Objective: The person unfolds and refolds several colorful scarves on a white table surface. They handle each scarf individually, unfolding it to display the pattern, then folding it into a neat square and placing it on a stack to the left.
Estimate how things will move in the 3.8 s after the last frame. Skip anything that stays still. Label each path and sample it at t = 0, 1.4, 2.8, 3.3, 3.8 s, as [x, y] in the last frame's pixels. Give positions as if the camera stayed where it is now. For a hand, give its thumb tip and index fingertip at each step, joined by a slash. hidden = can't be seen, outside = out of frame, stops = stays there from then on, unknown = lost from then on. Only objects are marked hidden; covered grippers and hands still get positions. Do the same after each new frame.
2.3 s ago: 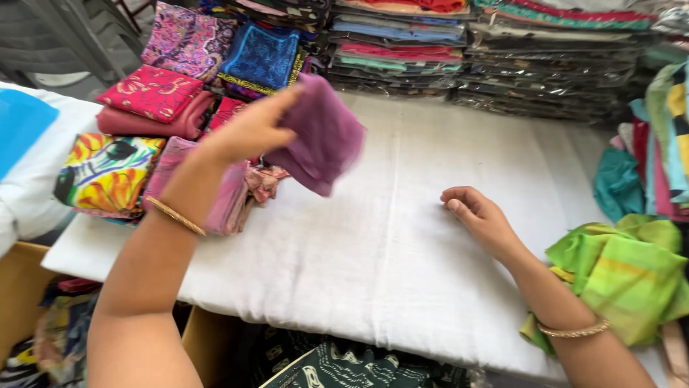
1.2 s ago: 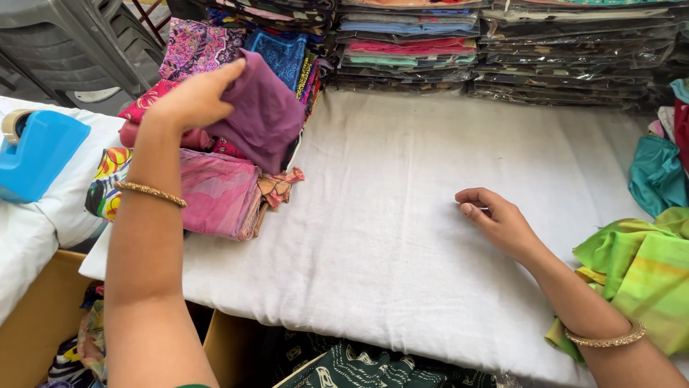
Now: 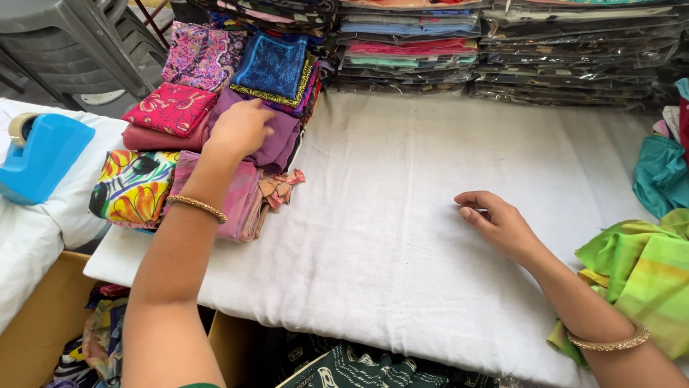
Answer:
green and yellow scarf: [641, 280] [641, 280] [641, 280] [641, 280] [580, 251]
left hand: [273, 132]/[268, 118] [304, 157]/[292, 144] [311, 155]/[281, 111] [414, 202]/[413, 152] [454, 195]/[462, 113]
right hand: [461, 210]/[458, 201] [459, 216]/[456, 204] [455, 216]/[452, 204] [626, 248]/[623, 197] [485, 164]/[498, 152]

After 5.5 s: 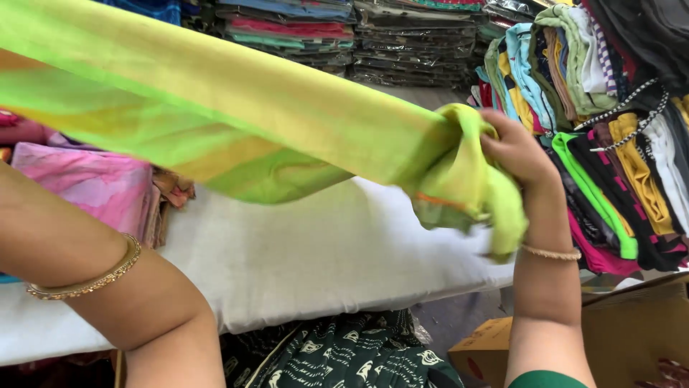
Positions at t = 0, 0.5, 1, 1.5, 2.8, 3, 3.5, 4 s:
green and yellow scarf: [312, 135] [266, 176] [281, 174] [310, 171] [323, 142] [291, 138] [325, 148] [365, 144]
right hand: [468, 142]/[460, 125] [362, 188]/[354, 155] [477, 109]/[470, 100] [397, 116]/[391, 102] [377, 116]/[387, 54] [397, 99]/[398, 74] [473, 49]/[474, 40] [489, 54]/[484, 38]

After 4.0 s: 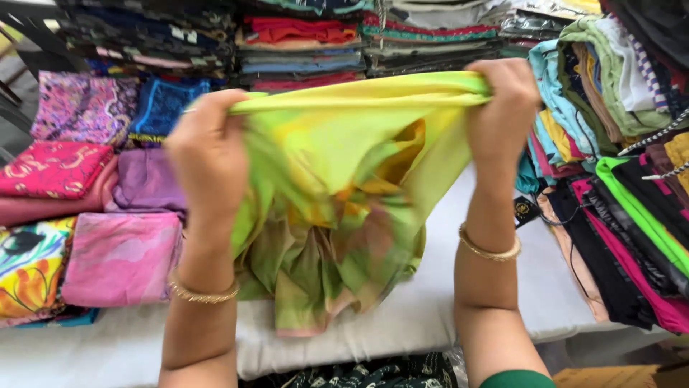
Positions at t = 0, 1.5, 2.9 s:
green and yellow scarf: [339, 194] [355, 223] [333, 245]
left hand: [233, 109]/[238, 100] [357, 137]/[361, 122] [185, 110]/[187, 106]
right hand: [481, 82]/[473, 68] [435, 130]/[432, 120] [494, 79]/[511, 78]

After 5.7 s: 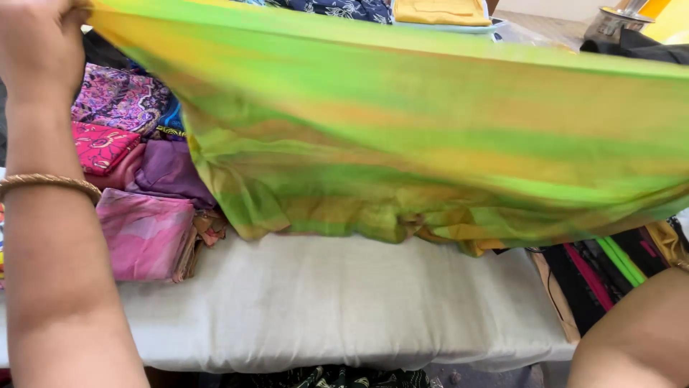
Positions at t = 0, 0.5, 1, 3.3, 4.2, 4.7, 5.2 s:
green and yellow scarf: [398, 135] [361, 213] [333, 268] hidden [415, 54] [370, 216] [361, 254]
left hand: [64, 20]/[66, 17] [35, 146]/[54, 150] [267, 141]/[259, 99] unknown

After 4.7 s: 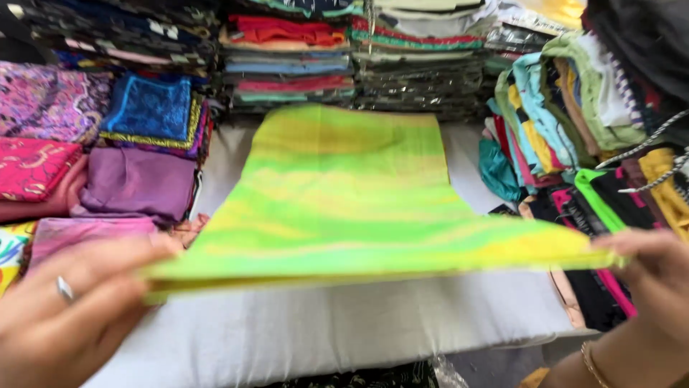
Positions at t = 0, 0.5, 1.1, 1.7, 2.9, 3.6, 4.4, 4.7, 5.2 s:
green and yellow scarf: [355, 205] [349, 241] [352, 210] [349, 165] [345, 191] [350, 193] [351, 191] [348, 193] [300, 185]
left hand: [151, 283]/[150, 273] [170, 316]/[188, 292] [248, 156]/[251, 149] [245, 123]/[237, 115] [246, 173]/[239, 178] [276, 180]/[270, 169] [284, 172]/[274, 153] [276, 167]/[266, 151] [315, 248]/[315, 216]

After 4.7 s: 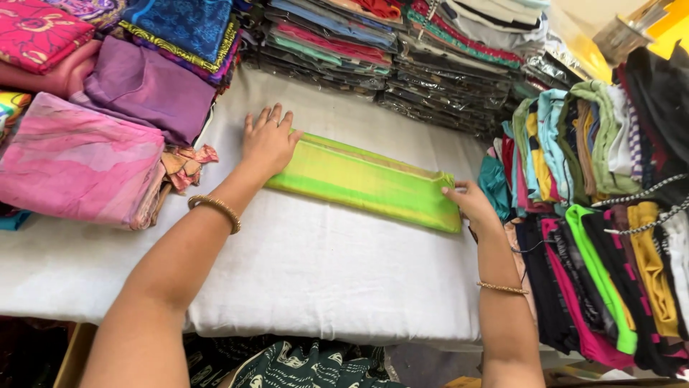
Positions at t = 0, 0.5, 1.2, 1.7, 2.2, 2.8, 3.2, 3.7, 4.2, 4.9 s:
green and yellow scarf: [361, 181] [325, 159] [288, 156] [299, 148] [305, 154] [307, 154] [338, 172] [341, 187] [330, 215] [320, 193]
left hand: [301, 134]/[292, 115] [326, 226]/[330, 194] [328, 227]/[333, 196] [295, 168]/[293, 146] [294, 172]/[293, 149] [296, 173]/[296, 147] [341, 226]/[347, 190] [331, 215]/[337, 210] [303, 247]/[318, 238] [288, 191]/[283, 179]
right hand: [442, 190]/[449, 186] [384, 124]/[381, 118] [283, 109]/[281, 110] [317, 192]/[317, 165] [356, 193]/[358, 153] [343, 162]/[360, 138] [407, 189]/[410, 175] [396, 202]/[380, 174] [383, 234]/[363, 203] [346, 188]/[341, 181]

